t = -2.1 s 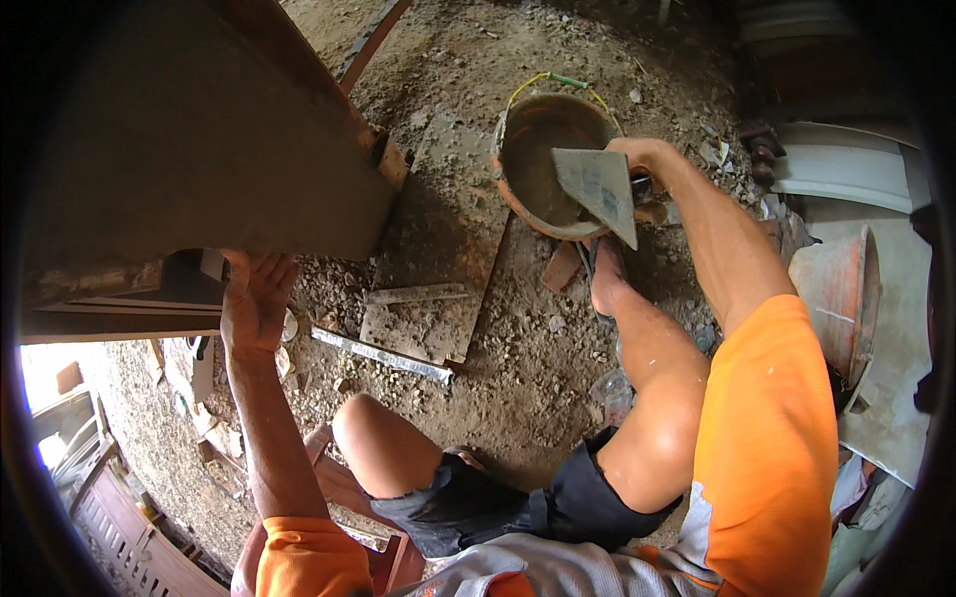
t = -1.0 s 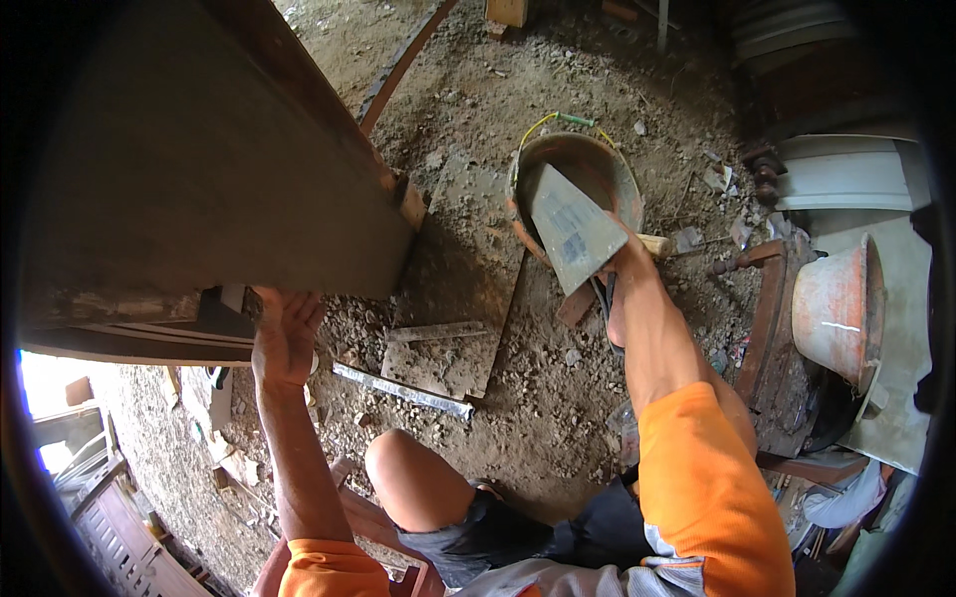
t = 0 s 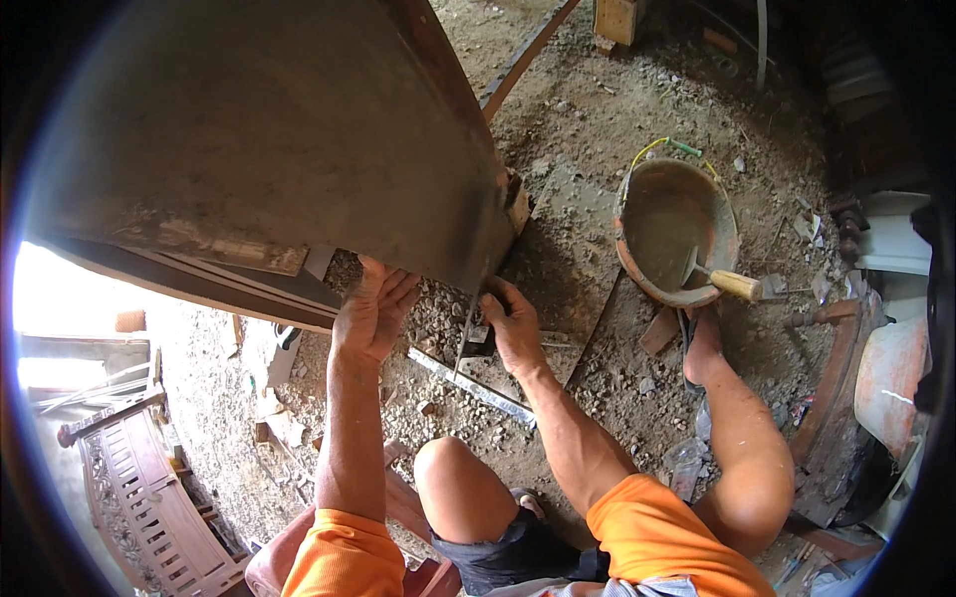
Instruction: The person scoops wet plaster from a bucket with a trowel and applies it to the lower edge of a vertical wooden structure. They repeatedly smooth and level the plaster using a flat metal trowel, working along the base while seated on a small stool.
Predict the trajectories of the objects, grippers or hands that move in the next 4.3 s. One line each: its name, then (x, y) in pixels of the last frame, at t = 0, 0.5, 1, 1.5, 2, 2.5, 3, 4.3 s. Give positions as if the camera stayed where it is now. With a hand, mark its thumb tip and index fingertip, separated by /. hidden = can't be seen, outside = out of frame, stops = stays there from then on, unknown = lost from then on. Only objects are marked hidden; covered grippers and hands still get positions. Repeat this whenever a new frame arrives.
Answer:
flat rectangular metal trowel: (476, 296) (467, 318) (460, 291) (411, 275) (427, 247) (461, 267) (494, 280) (454, 347)
right hand: (480, 295)/(481, 280) (473, 317)/(467, 308) (466, 291)/(458, 281) (433, 299)/(428, 276) (437, 271)/(428, 254) (470, 266)/(462, 258) (502, 280)/(496, 261) (468, 333)/(456, 334)

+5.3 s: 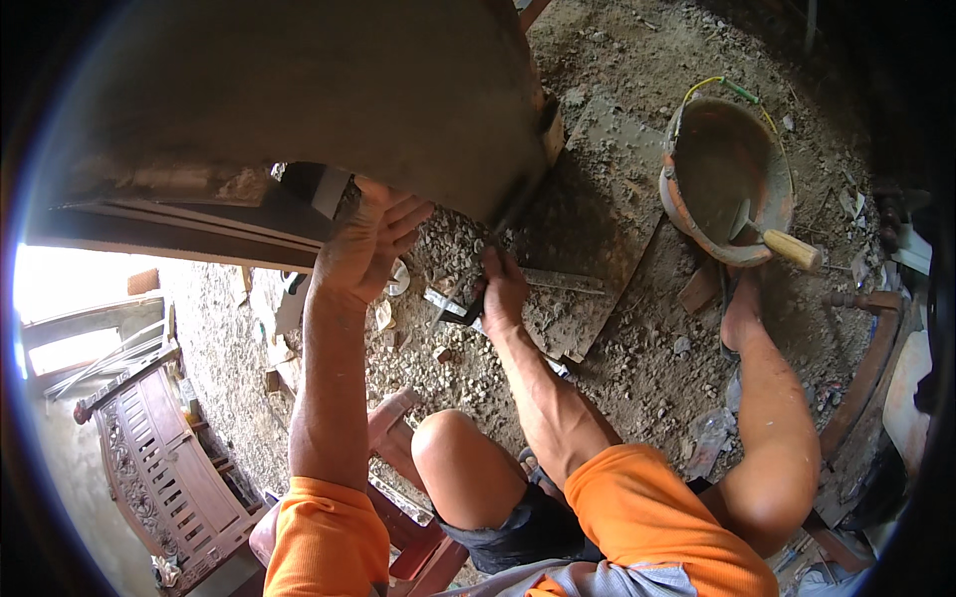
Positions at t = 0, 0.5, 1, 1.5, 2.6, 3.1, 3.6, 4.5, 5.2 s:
flat rectangular metal trowel: (490, 254) (495, 261) (486, 261) (499, 236) (498, 185) (459, 308) (433, 259) (462, 141) (508, 30)
left hand: (359, 181)/(416, 188) (356, 181)/(413, 185) (353, 180)/(408, 187) (353, 182)/(411, 186) (366, 182)/(413, 188) (372, 185)/(408, 174) (383, 179)/(419, 186) (386, 179)/(420, 182) (398, 182)/(429, 186)
right hand: (487, 256)/(484, 247) (509, 245)/(500, 246) (499, 246)/(492, 246) (509, 229)/(499, 232) (488, 199)/(495, 187) (456, 327)/(463, 310) (448, 255)/(436, 242) (472, 188)/(495, 172) (504, 86)/(539, 78)

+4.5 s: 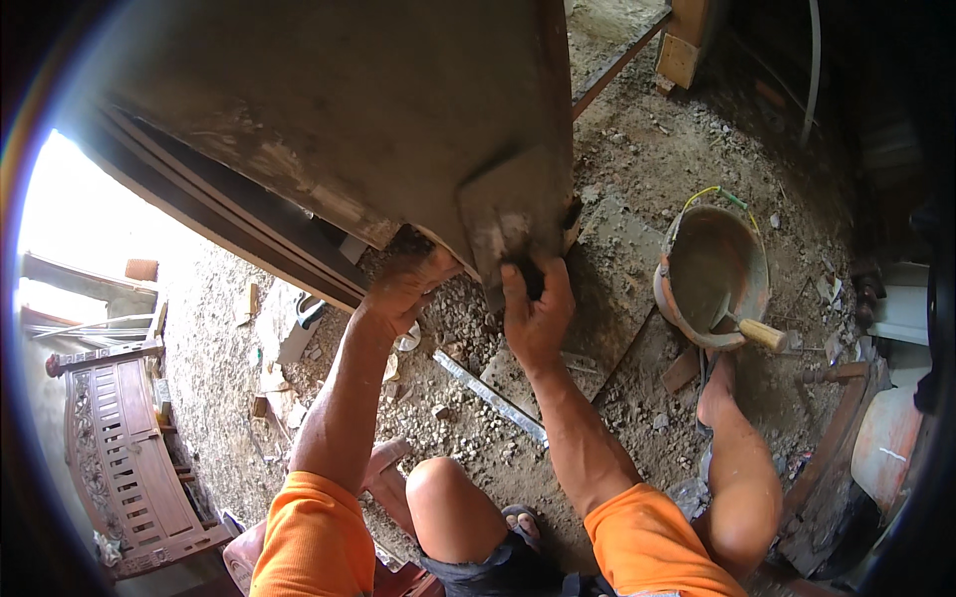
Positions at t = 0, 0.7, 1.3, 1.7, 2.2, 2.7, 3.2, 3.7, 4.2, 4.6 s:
flat rectangular metal trowel: (508, 228) (566, 149) (444, 166) (537, 139) (547, 214) (519, 287) (371, 227) (452, 240) (515, 226) (510, 209)
left hand: (442, 248)/(457, 254) (448, 251)/(464, 259) (456, 253)/(460, 254) (460, 259)/(457, 262) (449, 253)/(452, 262) (443, 251)/(452, 256) (457, 256)/(464, 264) (459, 252)/(462, 262) (468, 248)/(466, 255) (465, 245)/(467, 255)
right hand: (511, 269)/(530, 259) (556, 195)/(581, 191) (483, 225)/(519, 195) (519, 198)/(553, 185) (533, 234)/(546, 233) (517, 288)/(512, 286) (377, 312)/(390, 268) (457, 293)/(480, 266) (513, 273)/(533, 262) (515, 272)/(536, 252)

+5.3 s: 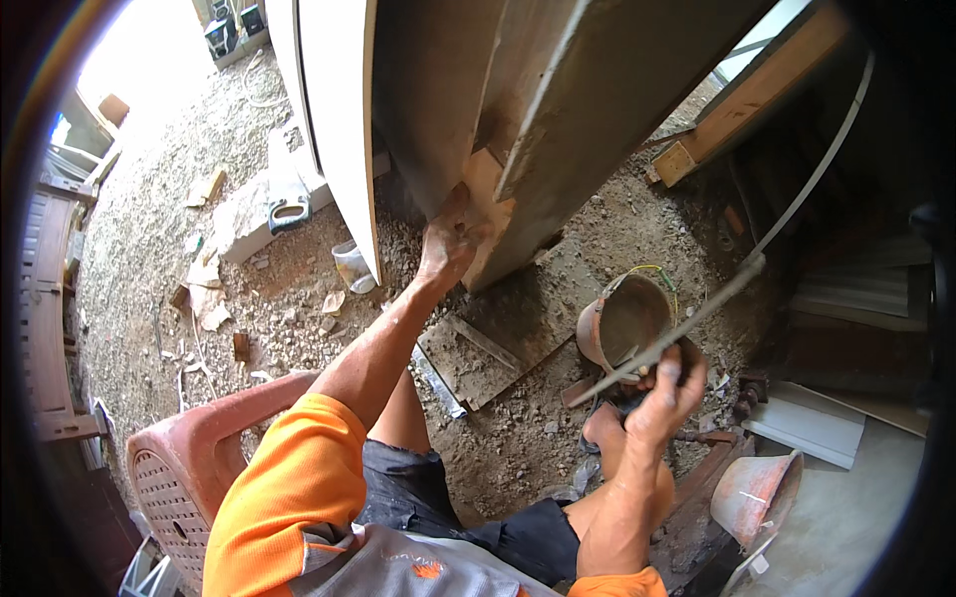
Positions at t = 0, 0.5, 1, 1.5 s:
flat rectangular metal trowel: (672, 336) (701, 375) (685, 372) (677, 372)
right hand: (672, 350)/(672, 340) (704, 384)/(701, 377) (687, 383)/(685, 377) (677, 381)/(679, 372)

